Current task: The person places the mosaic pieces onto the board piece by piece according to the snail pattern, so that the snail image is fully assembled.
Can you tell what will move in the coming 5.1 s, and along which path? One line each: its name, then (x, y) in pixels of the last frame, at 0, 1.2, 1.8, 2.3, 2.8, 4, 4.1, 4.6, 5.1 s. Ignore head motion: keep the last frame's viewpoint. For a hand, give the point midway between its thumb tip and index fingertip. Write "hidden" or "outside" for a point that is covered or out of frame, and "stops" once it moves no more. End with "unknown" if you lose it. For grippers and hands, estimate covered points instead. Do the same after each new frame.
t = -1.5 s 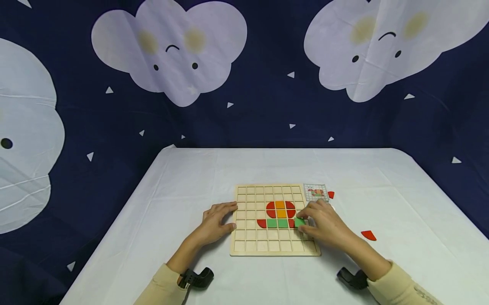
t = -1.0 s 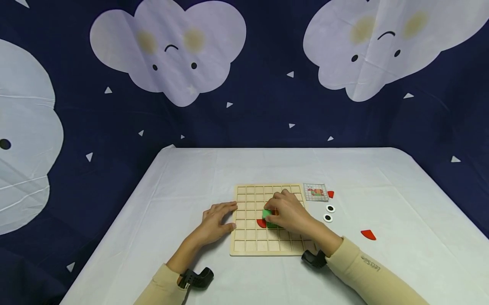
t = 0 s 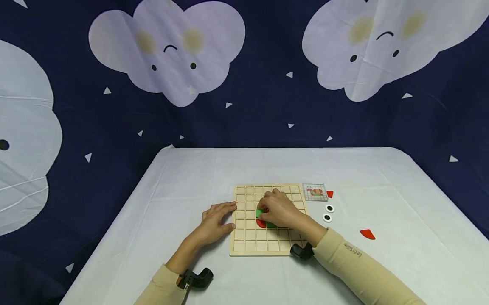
red quarter-circle tile: (368, 234) (368, 234) (368, 234) (366, 233) (367, 235) (368, 235) (367, 235) (358, 231) (312, 213)
right hand: (258, 215) (308, 198) (343, 203) (369, 231) (359, 238) (369, 238) (368, 238) (356, 234) (313, 214)

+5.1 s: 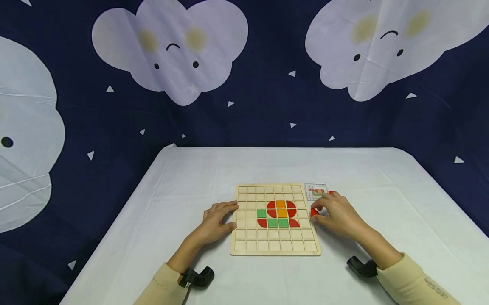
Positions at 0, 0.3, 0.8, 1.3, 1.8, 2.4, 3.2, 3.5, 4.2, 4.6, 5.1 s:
red quarter-circle tile: (314, 213) (287, 205) (264, 202) (260, 204) stops
red quarter-circle tile: (332, 192) (332, 192) (332, 192) (332, 192) (332, 192) (332, 193) (332, 194) (332, 194) (332, 194) (337, 194) (316, 191)
right hand: (315, 214) (287, 206) (262, 204) (259, 204) (259, 205) (289, 185) (334, 189) (335, 192) (336, 194) (342, 195) (321, 193)

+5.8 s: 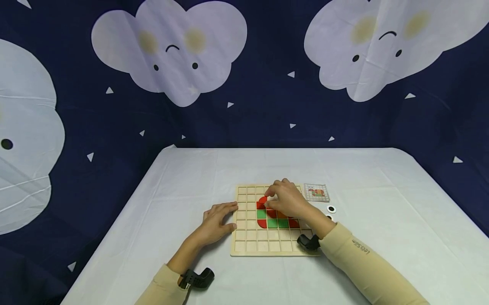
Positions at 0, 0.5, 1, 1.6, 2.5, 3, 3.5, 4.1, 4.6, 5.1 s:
red quarter-circle tile: (263, 200) (251, 203) stops
round black-and-white eye piece: (329, 217) (329, 217) (329, 217) (329, 217) hidden hidden (328, 217) (324, 215) (290, 201) (266, 194)
right hand: (266, 202) (254, 205) (254, 207) (257, 204) (317, 207) (327, 215) (328, 219) (325, 215) (291, 202) (265, 196)

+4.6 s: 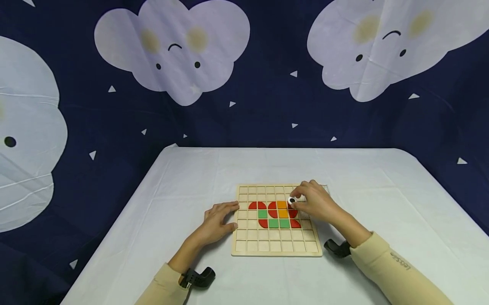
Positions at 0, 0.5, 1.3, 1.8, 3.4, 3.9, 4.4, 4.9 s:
round black-and-white eye piece: (292, 201) (267, 194) (261, 196) stops
round black-and-white eye piece: (333, 209) (333, 209) (333, 209) (333, 209) (333, 208) (333, 208) (330, 207) (295, 197)
right hand: (292, 202) (266, 196) (261, 198) (263, 195) (334, 208) (334, 210) (331, 208) (296, 198)

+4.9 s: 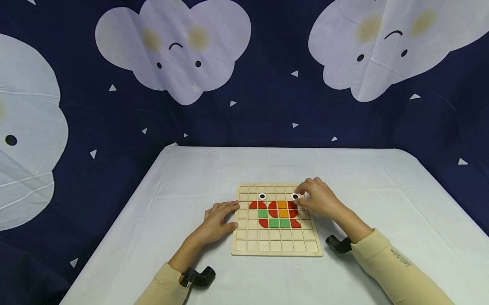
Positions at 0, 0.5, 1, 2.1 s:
round black-and-white eye piece: (295, 197) (260, 193) (252, 194) (253, 196)
right hand: (296, 198) (262, 195) (252, 196) (260, 196)

